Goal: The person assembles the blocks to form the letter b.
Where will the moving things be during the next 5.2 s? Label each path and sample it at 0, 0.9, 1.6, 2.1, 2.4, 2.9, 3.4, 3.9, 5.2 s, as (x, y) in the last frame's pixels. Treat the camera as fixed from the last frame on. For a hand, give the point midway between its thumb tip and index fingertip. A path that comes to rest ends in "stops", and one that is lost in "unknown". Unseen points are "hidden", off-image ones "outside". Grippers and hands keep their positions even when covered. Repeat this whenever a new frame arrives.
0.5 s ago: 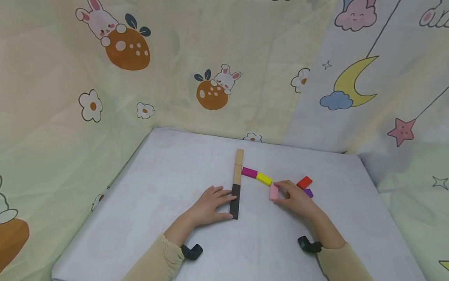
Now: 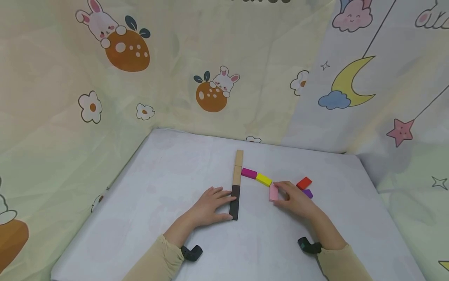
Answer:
purple block: (308, 194) (299, 195) (304, 196) (303, 196) (303, 197) (292, 198) (282, 203) (274, 208) (268, 210)
right hand: (275, 195) (300, 200) (307, 196) (306, 197) (304, 198) (293, 199) (283, 206) (278, 213) (273, 218)

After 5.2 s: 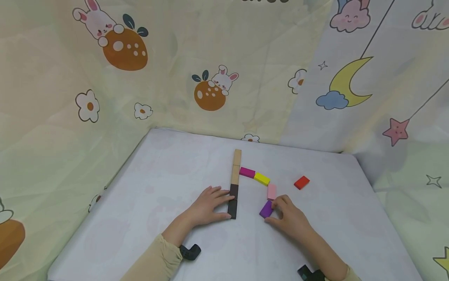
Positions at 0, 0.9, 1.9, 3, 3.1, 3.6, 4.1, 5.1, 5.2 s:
red block: (302, 183) (302, 183) (301, 182) (298, 184) (298, 184) (291, 187) (273, 195) (249, 208) (249, 210)
right hand: (271, 217) (271, 214) (306, 182) (304, 185) (304, 185) (297, 190) (279, 199) (253, 212) (252, 212)

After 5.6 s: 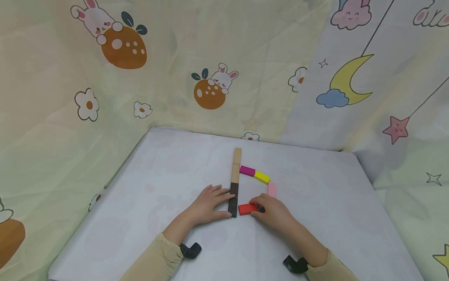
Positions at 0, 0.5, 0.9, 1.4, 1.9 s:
right hand: (251, 212) (254, 209) (263, 212) (259, 211) unknown

